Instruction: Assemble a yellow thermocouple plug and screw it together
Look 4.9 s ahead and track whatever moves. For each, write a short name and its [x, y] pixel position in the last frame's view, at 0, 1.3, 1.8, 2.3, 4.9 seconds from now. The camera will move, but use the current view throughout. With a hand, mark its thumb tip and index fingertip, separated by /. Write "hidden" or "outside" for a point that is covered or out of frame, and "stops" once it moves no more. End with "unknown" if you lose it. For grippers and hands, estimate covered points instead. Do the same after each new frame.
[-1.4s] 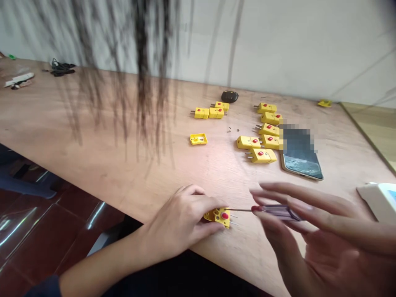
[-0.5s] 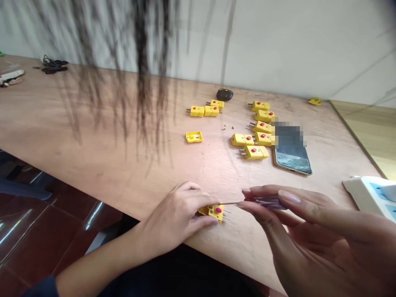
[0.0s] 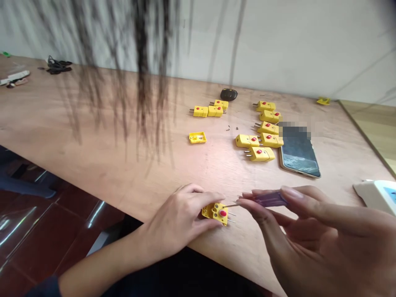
screwdriver with clear purple handle: [254, 200] hidden hidden [285, 223] [257, 228]
open yellow thermocouple plug: [216, 213] [204, 206] [204, 206] [213, 208] [215, 211]
left hand: [224, 227]/[227, 197] [235, 122]/[232, 117] [233, 119]/[231, 118] [222, 220]/[228, 187] [230, 232]/[235, 205]

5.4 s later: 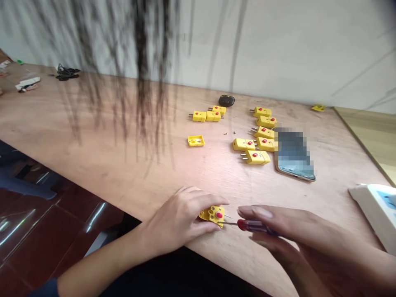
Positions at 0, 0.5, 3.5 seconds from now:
screwdriver with clear purple handle: [247, 223] [249, 223] [247, 231]

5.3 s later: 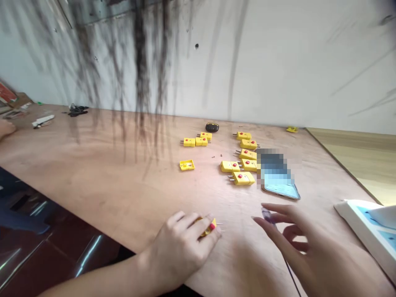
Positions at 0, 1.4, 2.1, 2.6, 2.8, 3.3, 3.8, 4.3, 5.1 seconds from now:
screwdriver with clear purple handle: [280, 246] [253, 244] stops
small white cable clamp: [189, 166] hidden hidden [211, 232] [213, 232] [208, 228] [205, 225] [202, 222] [202, 223]
left hand: [216, 235]/[218, 235] [190, 161]/[191, 160] [206, 225]/[202, 201] [211, 237]/[212, 214] [211, 236]/[213, 215] [209, 244]/[219, 223] [202, 231]/[201, 204] [200, 234]/[204, 193] [203, 234]/[203, 196]

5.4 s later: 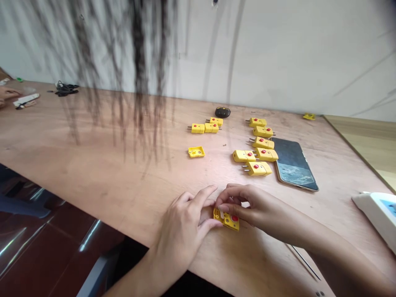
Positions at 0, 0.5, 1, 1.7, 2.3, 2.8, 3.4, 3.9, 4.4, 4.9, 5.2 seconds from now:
screwdriver with clear purple handle: [296, 251] [296, 251] [296, 251] [296, 251] [296, 251] [296, 251] [286, 209] [247, 195] [244, 197] stops
left hand: [215, 224]/[216, 187] [215, 225]/[215, 188] [216, 226]/[217, 204] [215, 222]/[229, 220] [209, 218]/[225, 218] [208, 220]/[225, 220] [207, 222]/[225, 220] [206, 222]/[225, 220] [206, 221]/[225, 220] [205, 223]/[225, 218] [206, 223]/[225, 217]
right hand: [216, 206]/[215, 211] [215, 205]/[215, 210] [215, 208]/[216, 213] [219, 209]/[216, 213] [220, 209]/[216, 214] [251, 197]/[246, 199] [281, 218]/[287, 186] [243, 203]/[274, 177] [241, 204]/[266, 179] [240, 209]/[261, 187] [241, 212]/[266, 188]

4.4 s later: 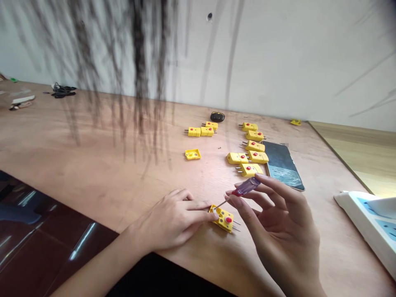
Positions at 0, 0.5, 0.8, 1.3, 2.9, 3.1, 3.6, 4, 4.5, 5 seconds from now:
left hand: [202, 220]/[220, 219] [202, 222]/[220, 217] [203, 222]/[221, 216] [201, 221]/[222, 218] [207, 227]/[222, 219] [208, 223]/[219, 216] unknown
right hand: [235, 202]/[255, 177] [234, 207]/[252, 185] [235, 209]/[256, 186] [233, 209]/[258, 186] [231, 201]/[241, 191] [230, 200]/[241, 191] [235, 201]/[253, 188] [234, 199]/[250, 184] [237, 202]/[238, 194] unknown

